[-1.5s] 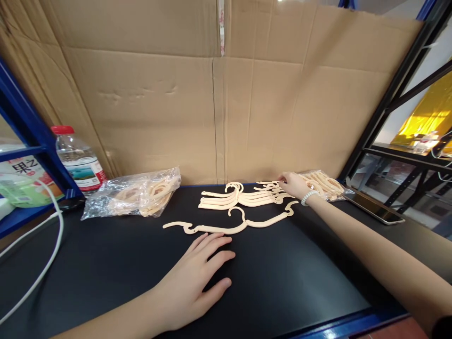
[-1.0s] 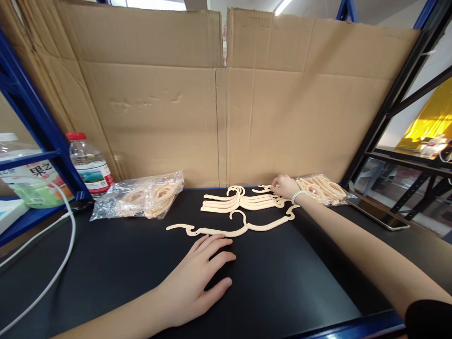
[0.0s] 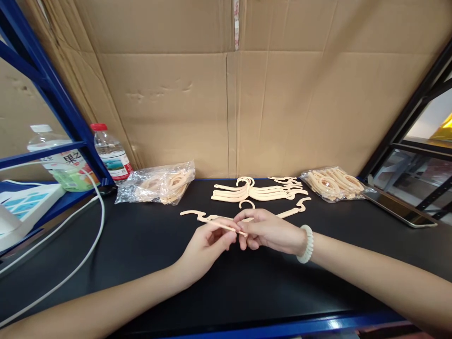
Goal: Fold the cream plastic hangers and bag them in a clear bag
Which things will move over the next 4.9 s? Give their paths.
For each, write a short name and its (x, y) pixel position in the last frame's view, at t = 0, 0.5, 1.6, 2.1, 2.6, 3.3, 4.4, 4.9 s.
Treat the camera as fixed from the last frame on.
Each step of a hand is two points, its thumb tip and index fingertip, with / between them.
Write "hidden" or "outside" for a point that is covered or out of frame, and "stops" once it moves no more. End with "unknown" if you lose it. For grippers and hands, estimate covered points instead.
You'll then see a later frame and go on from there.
cream plastic hanger: (249, 197) (249, 196) (274, 194) (276, 200) (275, 205) (277, 210) (271, 204) (271, 195)
cream hanger end piece: (229, 228) (211, 213) (197, 207) (205, 207) (207, 206) (207, 208) (201, 209) (197, 220)
left hand: (238, 231)/(240, 235) (227, 219)/(221, 228) (219, 210)/(216, 217) (221, 216)/(218, 220) (220, 215)/(218, 218) (221, 219)/(218, 221) (224, 217)/(214, 222) (224, 217)/(214, 222)
right hand: (235, 222)/(237, 227) (262, 199)/(264, 199) (281, 196)/(277, 201) (284, 205)/(278, 208) (285, 208)/(273, 205) (285, 210)/(271, 207) (282, 213)/(272, 210) (284, 209)/(276, 198)

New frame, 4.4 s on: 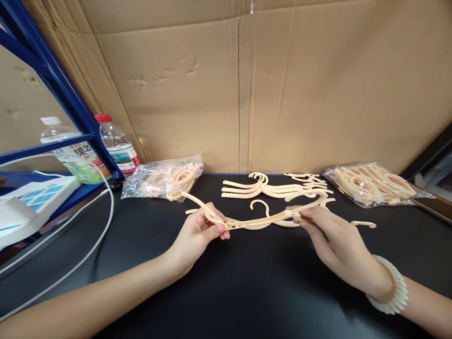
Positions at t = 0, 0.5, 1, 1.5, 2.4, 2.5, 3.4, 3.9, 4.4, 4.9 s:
cream plastic hanger: (292, 213) (293, 201) (284, 200) (273, 222) (272, 218) stops
cream hanger end piece: (206, 209) (202, 222) (202, 226) (204, 224) (206, 220) stops
left hand: (231, 223)/(219, 228) (232, 224)/(219, 228) (252, 313)/(267, 308) (249, 300)/(265, 274) (243, 283)/(260, 260) (242, 278)/(259, 254) (242, 271)/(256, 247) (241, 269)/(258, 253) stops
right hand: (305, 222)/(293, 218) (308, 218)/(298, 203) (298, 219)/(287, 206) (292, 231)/(282, 233) (297, 225)/(285, 214) (297, 226)/(288, 214) (301, 222)/(299, 213) (298, 210)/(307, 229) (306, 208)/(310, 234) (314, 217)/(314, 237)

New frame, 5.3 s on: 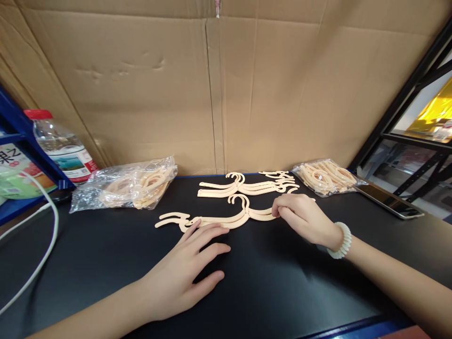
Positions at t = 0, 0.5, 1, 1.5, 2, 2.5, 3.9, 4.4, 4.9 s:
cream hanger end piece: hidden hidden hidden hidden (282, 177) (282, 177) (288, 168) (239, 220) (190, 226)
left hand: (217, 269)/(231, 256) (218, 269)/(232, 254) (218, 269)/(232, 255) (217, 269)/(231, 255) (217, 268)/(231, 255) (217, 270)/(231, 257) (217, 269)/(230, 257) (220, 247)/(224, 222) (201, 222)/(209, 231)

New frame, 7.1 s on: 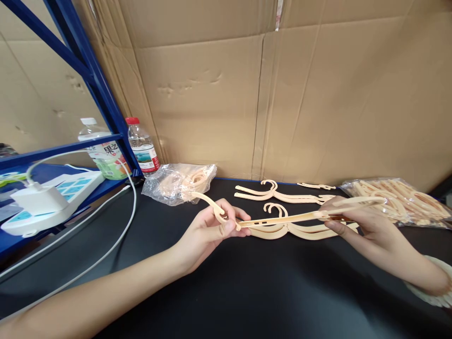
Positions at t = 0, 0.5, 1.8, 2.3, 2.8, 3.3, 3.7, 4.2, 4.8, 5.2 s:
cream plastic hanger: (319, 215) (317, 218) (302, 198) (294, 202) (290, 231) (291, 230) (288, 226) (286, 221) stops
cream hanger end piece: (215, 207) (216, 207) (212, 216) (220, 221) (217, 228) (219, 226) (220, 220) stops
left hand: (239, 222)/(234, 225) (242, 225)/(232, 228) (238, 217)/(226, 222) (259, 292)/(265, 300) (258, 292)/(275, 282) (255, 295)/(277, 279) (257, 295)/(279, 269) (256, 290)/(279, 265) (255, 284)/(277, 263) (255, 286)/(277, 264)
right hand: (328, 222)/(318, 216) (324, 225)/(315, 221) (321, 224)/(314, 216) (313, 223)/(309, 224) (318, 244)/(317, 250) (309, 237)/(298, 216) (299, 239)/(288, 216) (299, 231)/(288, 214) (308, 228)/(300, 226) (310, 230)/(305, 231)

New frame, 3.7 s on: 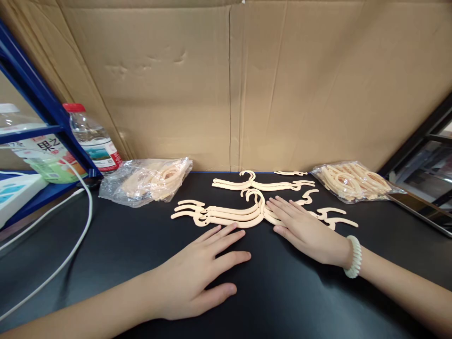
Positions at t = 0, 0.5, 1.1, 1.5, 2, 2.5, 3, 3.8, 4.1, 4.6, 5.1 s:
cream hanger end piece: (290, 173) (290, 173) (290, 173) (290, 173) (290, 173) (290, 173) (290, 173) (290, 173) (295, 171) (262, 194) (214, 216)
left hand: (232, 290)/(253, 259) (232, 285)/(254, 255) (231, 279)/(252, 254) (231, 280)/(252, 255) (231, 279)/(251, 255) (231, 278)/(250, 254) (230, 279)/(250, 255) (231, 282)/(250, 256) (231, 284)/(250, 258) (235, 254)/(241, 227) (232, 236)/(223, 239)
right hand: (273, 227)/(264, 205) (274, 219)/(264, 204) (282, 215)/(275, 214) (283, 217)/(280, 218) (276, 221)/(305, 235) (288, 219)/(306, 231) (305, 195)/(309, 212) (288, 173)/(290, 172) (292, 170)/(295, 171) (259, 193)/(266, 200) (261, 185)/(255, 183)

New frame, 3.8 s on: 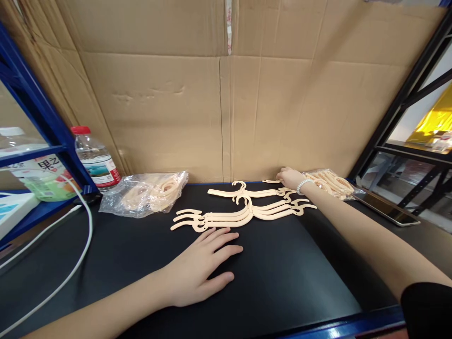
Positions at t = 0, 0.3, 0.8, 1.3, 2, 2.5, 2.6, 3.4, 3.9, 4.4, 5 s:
cream plastic hanger: (242, 192) (242, 192) (242, 192) (242, 192) (244, 193) (260, 176) (262, 179) (272, 212) (279, 211) (276, 217) (276, 218)
cream hanger end piece: (277, 182) (280, 180) (248, 197) (214, 216) (200, 222) (192, 220) (193, 218) (191, 208) (195, 210) (199, 211) (201, 213)
left hand: (230, 276)/(244, 253) (230, 277)/(245, 254) (232, 250)/(236, 227) (229, 234)/(222, 238) (224, 230)/(217, 231) (216, 222)/(215, 224) (216, 221)/(214, 224) (212, 218)/(212, 225) (212, 219)/(214, 222) (216, 222)/(212, 228) (216, 224)/(212, 230)
right hand: (275, 182)/(276, 180) (278, 179)/(280, 180) (249, 197)/(255, 203) (252, 192)/(247, 191) (258, 195)/(258, 194) (268, 183)/(270, 183) (270, 186)/(270, 184) (276, 217)/(279, 227) (279, 217)/(282, 226) (279, 222)/(277, 227) (278, 223)/(273, 226)

